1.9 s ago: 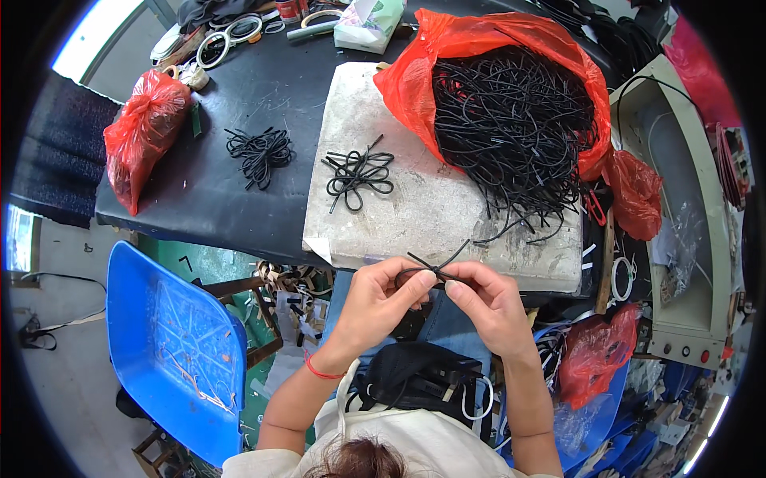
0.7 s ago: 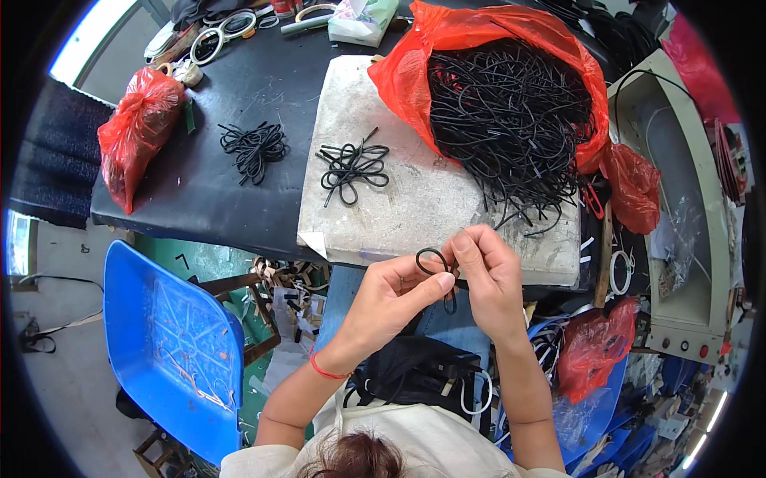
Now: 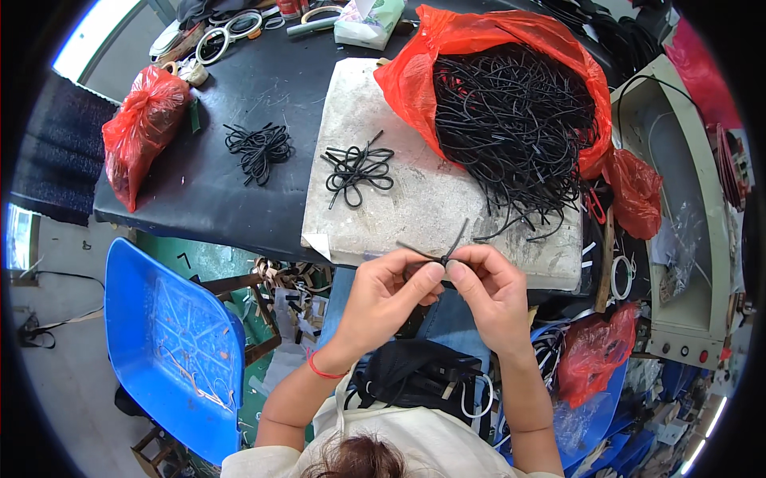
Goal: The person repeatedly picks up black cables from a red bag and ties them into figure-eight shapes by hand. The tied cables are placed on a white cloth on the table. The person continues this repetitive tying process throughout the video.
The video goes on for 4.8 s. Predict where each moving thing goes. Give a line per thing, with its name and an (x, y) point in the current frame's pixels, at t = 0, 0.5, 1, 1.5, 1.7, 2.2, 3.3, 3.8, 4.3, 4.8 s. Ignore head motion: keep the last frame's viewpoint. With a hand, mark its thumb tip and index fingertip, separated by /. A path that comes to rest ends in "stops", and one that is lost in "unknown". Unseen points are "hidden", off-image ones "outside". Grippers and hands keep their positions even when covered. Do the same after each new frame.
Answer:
black cord: (443, 261) (442, 267) (445, 274) (450, 268) (443, 256) (439, 254) (427, 258) (427, 255) (418, 261) (428, 254)
left hand: (436, 270)/(439, 269) (435, 272)/(435, 277) (443, 284)/(444, 282) (439, 279)/(440, 266) (434, 262)/(438, 251) (423, 253)/(436, 249) (384, 231)/(417, 248) (415, 259)/(418, 248) (415, 256)/(415, 253) (419, 255)/(419, 254)
right hand: (454, 269)/(451, 262) (454, 278)/(448, 266) (451, 259)/(455, 277) (458, 250)/(461, 268) (467, 248)/(453, 262) (480, 241)/(453, 250) (481, 243)/(443, 251) (451, 253)/(443, 245) (425, 273)/(424, 262) (428, 257)/(438, 257)

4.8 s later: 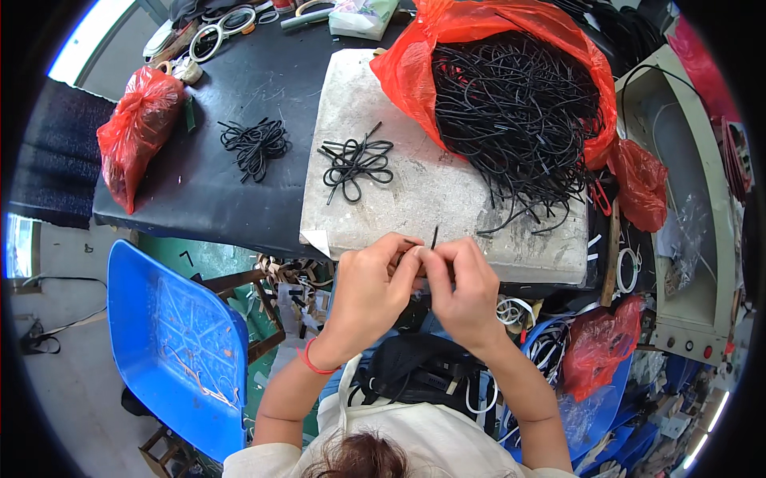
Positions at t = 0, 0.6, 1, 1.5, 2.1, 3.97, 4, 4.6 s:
black cord: (429, 249) (420, 228) (427, 230) (426, 230) (369, 174) hidden hidden hidden
black cord: hidden hidden hidden hidden hidden (435, 231) (436, 231) (399, 232)
left hand: (419, 251)/(420, 249) (372, 231)/(367, 218) (411, 243)/(419, 227) (383, 226)/(398, 205) (359, 184)/(364, 165) (430, 242)/(438, 232) (430, 242)/(438, 232) (395, 218)/(405, 221)
right hand: (429, 252)/(439, 252) (465, 233)/(469, 217) (446, 247)/(447, 233) (473, 251)/(472, 240) (496, 190)/(500, 179) (450, 252)/(452, 236) (450, 253)/(452, 237) (457, 258)/(457, 243)

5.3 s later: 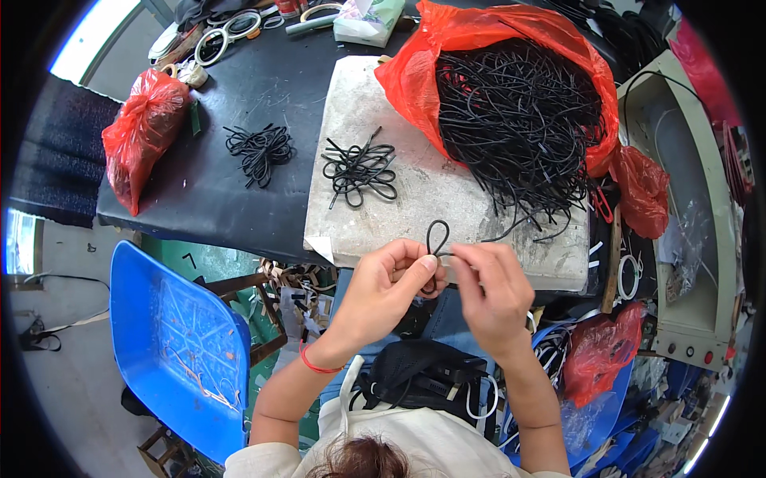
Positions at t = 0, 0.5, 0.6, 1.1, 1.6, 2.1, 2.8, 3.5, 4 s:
black cord: (434, 253) (443, 266) (444, 270) (437, 252) (448, 252) (448, 285) (456, 283) (454, 278) (451, 276)
left hand: (429, 258)/(436, 260) (434, 278)/(438, 250) (435, 273)/(442, 244) (427, 257)/(432, 240) (434, 266)/(432, 253) (442, 299)/(439, 267) (449, 294)/(444, 280) (449, 291)/(450, 280) (441, 291)/(444, 282)
right hand: (462, 264)/(464, 249) (459, 262)/(454, 251) (452, 269)/(446, 256) (446, 280)/(438, 271) (447, 253)/(449, 255) (456, 251)/(451, 249) (456, 258)/(453, 268) (464, 253)/(460, 269) (466, 247)/(459, 255)

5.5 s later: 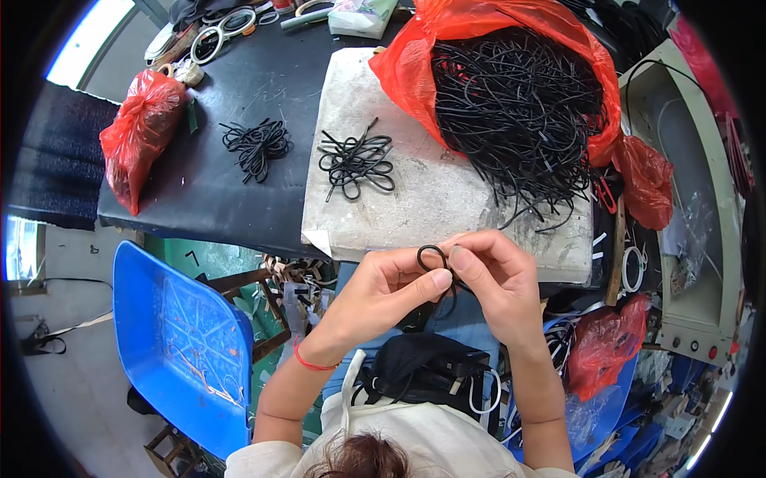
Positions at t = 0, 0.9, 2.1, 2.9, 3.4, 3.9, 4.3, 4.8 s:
black cord: (443, 272) (425, 243) (435, 261) (418, 210) stops
left hand: (447, 274)/(455, 279) (421, 252)/(431, 244) (438, 275)/(436, 268) (308, 272)/(298, 254) (328, 319)/(331, 325) (345, 247)/(344, 256) (420, 237)/(411, 237) (394, 270)/(384, 269)
right hand: (458, 254)/(449, 247) (482, 240)/(475, 241) (450, 253)/(458, 260) (509, 286)/(505, 275) (524, 343)/(521, 339) (480, 354)/(476, 349) (454, 342)/(454, 335) (457, 336)/(457, 330)

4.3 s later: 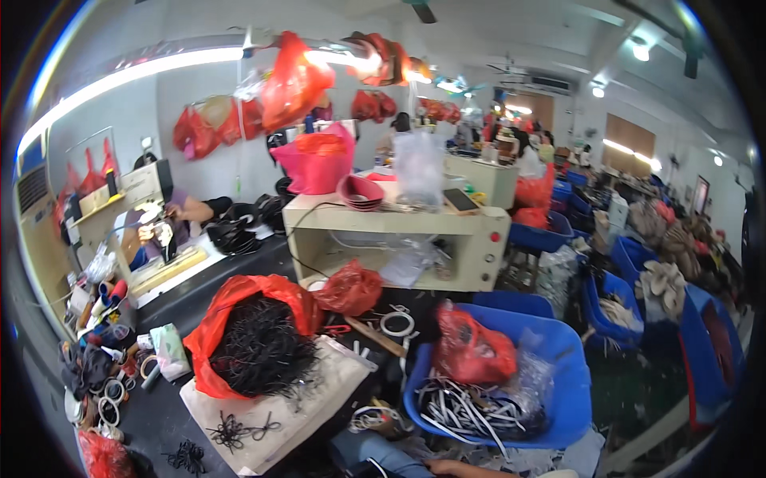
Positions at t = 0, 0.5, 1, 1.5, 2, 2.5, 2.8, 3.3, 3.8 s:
left hand: (305, 448)/(305, 454) (318, 475)/outside outside (260, 457)/(255, 451) (262, 442)/(266, 440) (254, 444)/(263, 442) (264, 445)/(269, 448) (230, 448)/(259, 446) (228, 440)/(213, 432)
right hand: (421, 468)/(418, 466) (410, 464)/(411, 462) (365, 437)/(361, 432) (284, 432)/(281, 426) (275, 432)/(277, 433) (270, 431)/(274, 440) (269, 439)/(273, 441) (272, 416)/(273, 439) (258, 429)/(254, 424)

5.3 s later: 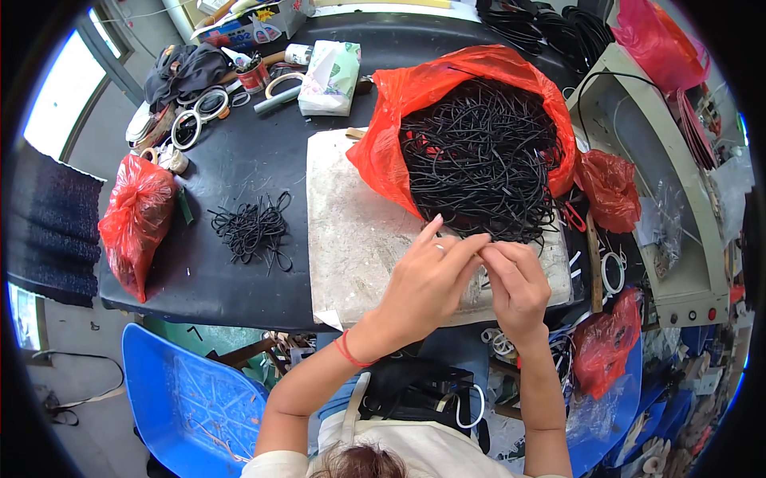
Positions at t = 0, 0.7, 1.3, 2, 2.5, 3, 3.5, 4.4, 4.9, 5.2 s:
black cord: (485, 245) (416, 253) (387, 253) (367, 276) (365, 284) (387, 291) (394, 304) (396, 287) (412, 320) (417, 315)
left hand: (461, 261)/(476, 235) (398, 289)/(410, 293) (371, 294)/(386, 293) (361, 282)/(372, 274) (359, 279)/(371, 281) (383, 298)/(394, 297) (385, 310)/(396, 296) (389, 298)/(383, 282) (406, 331)/(389, 282) (416, 328)/(415, 310)
right hand: (490, 265)/(489, 248) (430, 296)/(427, 279) (404, 269)/(406, 250) (400, 296)/(396, 283) (412, 297)/(404, 283) (407, 299)/(401, 288) (422, 287)/(417, 278) (401, 298)/(406, 300) (417, 293)/(416, 298) (427, 282)/(421, 292)

